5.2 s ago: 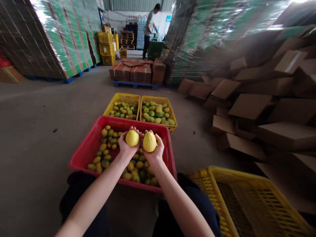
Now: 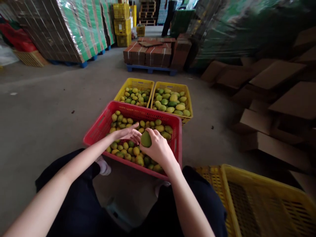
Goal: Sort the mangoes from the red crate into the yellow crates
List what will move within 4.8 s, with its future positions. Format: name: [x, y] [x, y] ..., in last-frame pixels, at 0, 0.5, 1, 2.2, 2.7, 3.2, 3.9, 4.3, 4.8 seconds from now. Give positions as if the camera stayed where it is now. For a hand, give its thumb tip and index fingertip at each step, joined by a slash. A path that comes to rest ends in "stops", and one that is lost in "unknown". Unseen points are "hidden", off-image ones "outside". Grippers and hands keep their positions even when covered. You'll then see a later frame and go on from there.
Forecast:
large green fruit: [146, 139] [158, 141] [156, 140] [160, 122] [162, 125] [160, 129] [157, 131] [157, 126] [157, 129]
smooth yellow fruit: hidden hidden hidden [137, 115] [142, 123] [141, 124] [141, 127] [138, 124] [136, 126]
right hand: [142, 143]/[145, 129] [155, 144]/[157, 130] [153, 146]/[155, 132] [165, 120]/[156, 115] [159, 130]/[167, 121] [155, 133]/[166, 129] [163, 119]/[153, 128] [164, 118]/[158, 120] [164, 119]/[157, 120]

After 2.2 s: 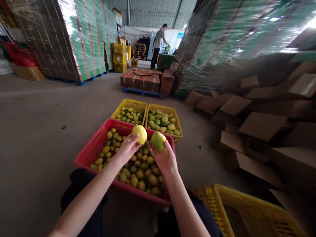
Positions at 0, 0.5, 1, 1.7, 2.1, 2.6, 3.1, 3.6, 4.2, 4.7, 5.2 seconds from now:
large green fruit: [158, 142] [162, 145] [161, 148] [157, 150] [156, 145] [156, 148] [143, 141] [136, 147] [134, 139] [135, 142] [120, 137]
smooth yellow fruit: [140, 134] [144, 142] [144, 143] [142, 146] [137, 143] [135, 145] [137, 153] [150, 150] [155, 149] [154, 151] [138, 163]
left hand: [140, 134]/[142, 131] [146, 149]/[144, 135] [140, 144]/[146, 138] [142, 138]/[145, 145] [136, 134]/[143, 131] [133, 135]/[138, 134] [136, 140]/[141, 138] [134, 134]/[139, 141] [131, 132]/[134, 133] [133, 135]/[139, 132] [116, 133]/[119, 127]
right hand: [164, 140]/[154, 134] [158, 150]/[166, 141] [155, 152]/[167, 148] [162, 139]/[153, 147] [162, 138]/[157, 139] [162, 139]/[155, 139] [129, 157]/[134, 144] [142, 152]/[149, 141] [158, 140]/[155, 141] [158, 143]/[153, 140] [142, 152]/[138, 152]

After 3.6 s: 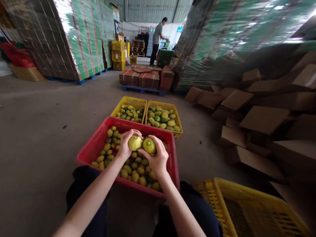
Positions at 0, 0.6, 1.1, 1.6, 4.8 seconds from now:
large green fruit: [135, 142] [133, 136] [135, 139] [119, 134] hidden
smooth yellow fruit: [149, 145] [154, 144] [154, 146] [138, 159] hidden
left hand: [133, 130]/[137, 136] [130, 128]/[133, 129] [132, 132]/[138, 128] [115, 130]/[119, 124] unknown
right hand: [141, 148]/[148, 136] [157, 135]/[154, 136] [157, 138]/[152, 136] [142, 149]/[138, 148] [158, 141]/[158, 141]

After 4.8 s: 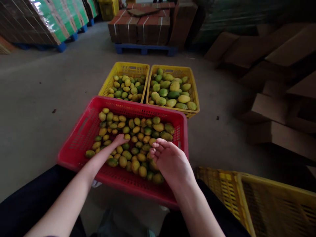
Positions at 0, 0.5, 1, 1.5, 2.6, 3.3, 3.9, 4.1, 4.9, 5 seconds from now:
bumpy elongated yellow fruit: hidden [144, 147] [164, 147] [163, 144] [161, 173] [149, 160] [149, 152] [150, 153] [128, 139] [125, 137]
pale yellow-green fruit: hidden hidden hidden hidden [122, 166] [123, 147] [120, 147] [121, 146] [123, 153] [121, 155]
right hand: [160, 141]/[159, 141] [149, 135]/[145, 137] [167, 138]/[164, 138] [172, 132]/[158, 139] [145, 173]/[171, 165] [155, 147]/[147, 149] [160, 133]/[145, 141] [161, 136]/[146, 140] [114, 160]/[123, 133] [106, 168]/[117, 139]

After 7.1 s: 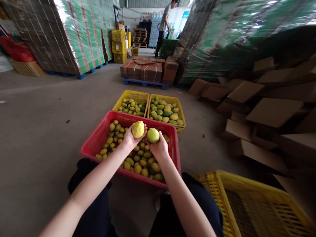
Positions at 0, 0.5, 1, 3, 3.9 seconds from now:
bumpy elongated yellow fruit: [138, 129] [138, 131] [139, 131] [125, 128] [137, 159]
left hand: [135, 124]/[141, 122] [135, 123]/[140, 123] [136, 120]/[142, 123] [124, 120]/[128, 118] [142, 156]/[141, 156]
right hand: [160, 127]/[153, 130] [163, 126]/[155, 131] [163, 125]/[155, 130] [139, 128]/[139, 127] [147, 155]/[149, 150]

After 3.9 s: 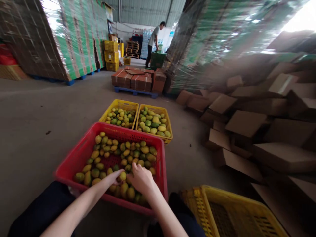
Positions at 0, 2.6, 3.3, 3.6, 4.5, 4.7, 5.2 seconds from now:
left hand: [127, 172]/[126, 172] [127, 158]/[126, 159] unknown
right hand: [130, 175]/[132, 168] [134, 148]/[135, 150] [136, 150]/[138, 151] [137, 147]/[133, 151] [126, 159]/[132, 145] [126, 161]/[133, 146] [131, 158]/[140, 145]

